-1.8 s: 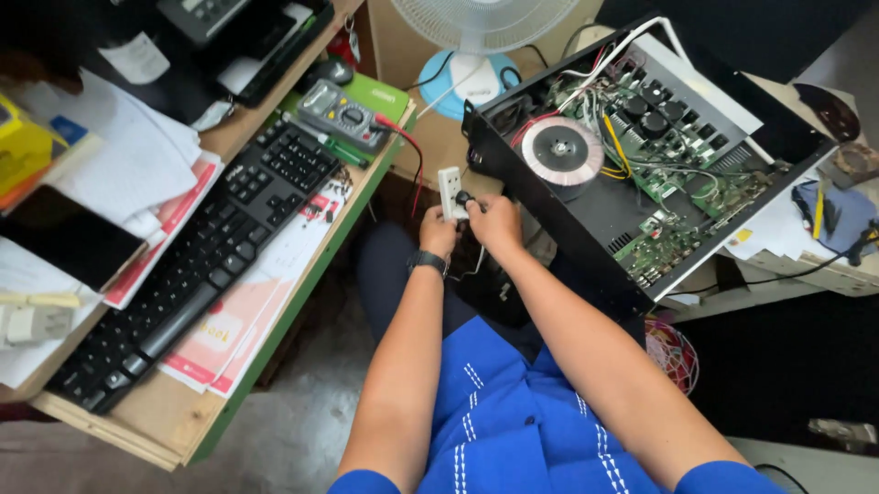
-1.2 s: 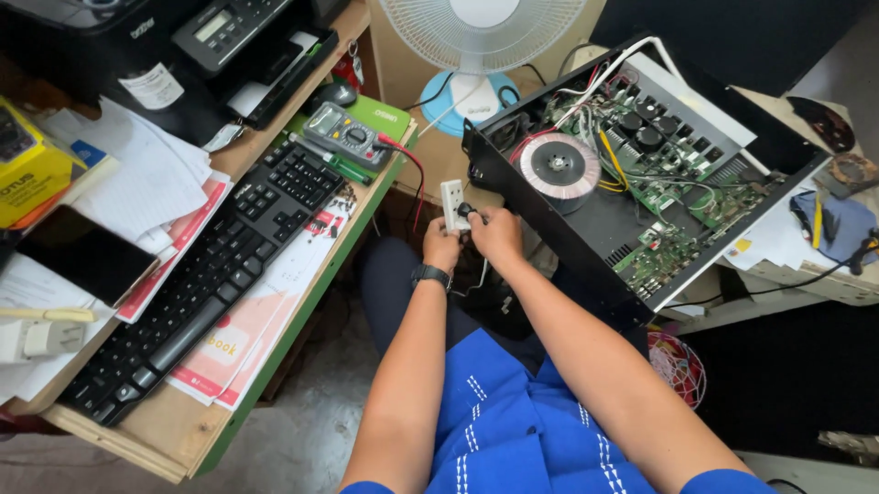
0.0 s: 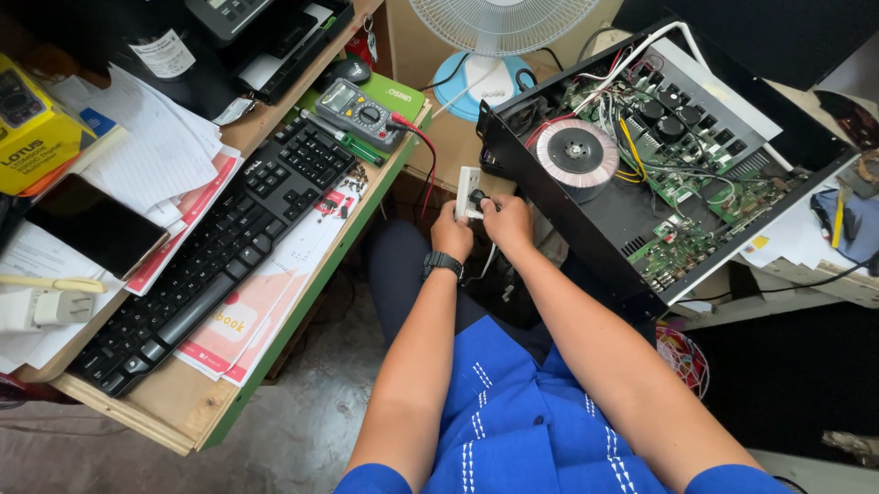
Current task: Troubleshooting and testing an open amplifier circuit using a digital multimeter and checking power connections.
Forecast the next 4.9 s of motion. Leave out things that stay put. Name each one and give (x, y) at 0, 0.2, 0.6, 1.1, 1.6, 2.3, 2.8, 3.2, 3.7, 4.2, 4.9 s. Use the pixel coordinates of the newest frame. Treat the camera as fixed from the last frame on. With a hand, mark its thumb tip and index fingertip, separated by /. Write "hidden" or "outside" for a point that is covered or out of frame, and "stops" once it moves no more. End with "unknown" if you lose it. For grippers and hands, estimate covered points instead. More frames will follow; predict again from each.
white power strip: (468, 193) (468, 195) (461, 176) (461, 171) (460, 167) (470, 169) (477, 167) (476, 165) (479, 161) (474, 163) (470, 162)
black power plug with white cord: (478, 199) (479, 201) (483, 176) (480, 172) (478, 169) (490, 170) (493, 165) stops
left hand: (465, 216)/(459, 204) (463, 218)/(458, 205) (460, 200)/(455, 185) (459, 192)/(453, 179) (458, 190)/(452, 176) (466, 190)/(462, 176) (470, 188)/(465, 174) (470, 185)/(465, 171) (477, 179)/(468, 168) (470, 179)/(463, 169) (469, 177)/(461, 169)
right hand: (481, 201)/(487, 200) (481, 203)/(487, 203) (490, 181)/(490, 182) (486, 176)/(486, 178) (484, 171)/(484, 173) (495, 171)/(495, 172) (497, 166)/(501, 168) (497, 163)/(502, 165) (501, 165)/(505, 166) (497, 166)/(499, 168) (505, 164)/(501, 163)

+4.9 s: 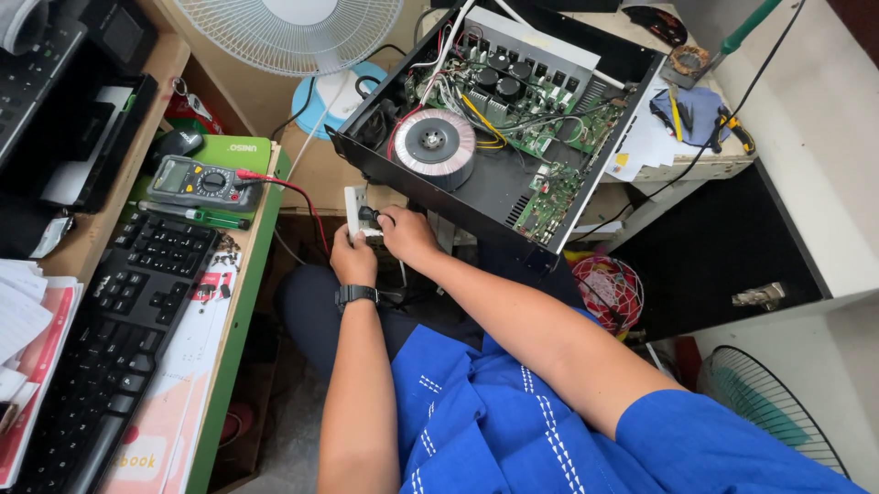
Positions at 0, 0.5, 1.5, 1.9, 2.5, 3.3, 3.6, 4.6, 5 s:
white power strip: (354, 214) (354, 215) (356, 213) (356, 214) (354, 214) (353, 214) (347, 208) (301, 228) (295, 230)
black power plug with white cord: (367, 214) (367, 215) (369, 213) (369, 213) (367, 216) (362, 218) (355, 211) (302, 229) (297, 231)
left hand: (359, 230)/(349, 224) (358, 229)/(349, 224) (359, 230)/(350, 223) (360, 230)/(351, 224) (357, 232)/(348, 225) (357, 230)/(346, 222) (356, 217)/(348, 210) (311, 243)/(316, 245) (304, 247)/(311, 240)
right hand: (381, 214)/(381, 210) (380, 215)/(381, 210) (382, 214)/(381, 211) (382, 214)/(381, 210) (379, 220)/(377, 215) (395, 291)/(395, 271) (672, 160)/(655, 155) (636, 73)/(654, 105) (631, 75)/(631, 111)

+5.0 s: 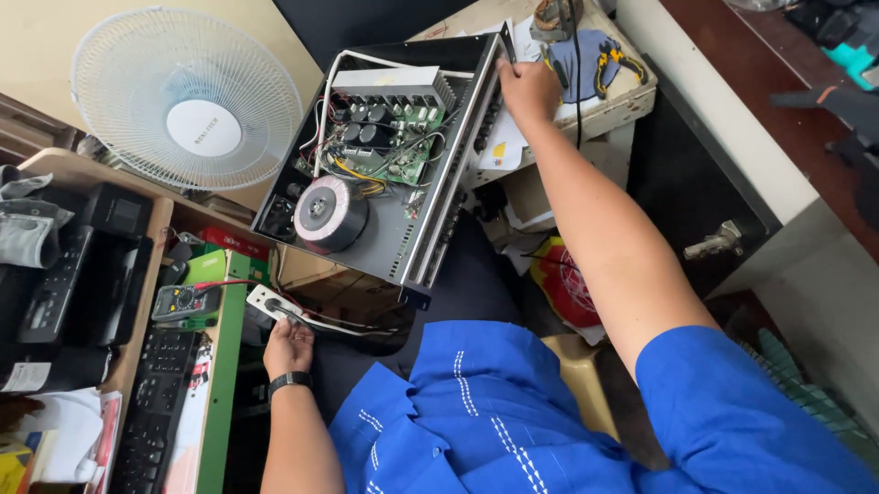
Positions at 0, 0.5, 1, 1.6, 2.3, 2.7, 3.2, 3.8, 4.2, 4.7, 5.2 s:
right hand: (499, 58)/(512, 92) (515, 47)/(516, 78) (513, 50)/(513, 98) (517, 44)/(500, 80) stops

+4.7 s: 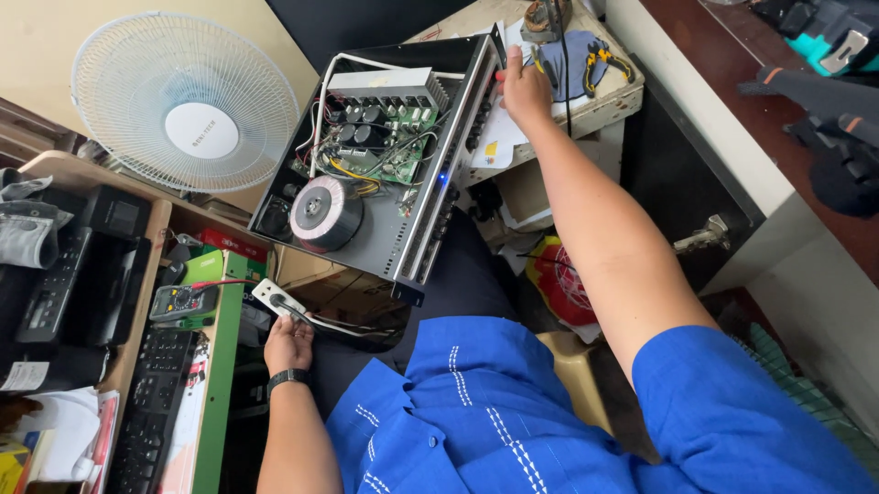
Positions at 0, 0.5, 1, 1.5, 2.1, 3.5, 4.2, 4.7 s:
right hand: (515, 44)/(494, 84) (515, 45)/(494, 84) (521, 45)/(495, 65) stops

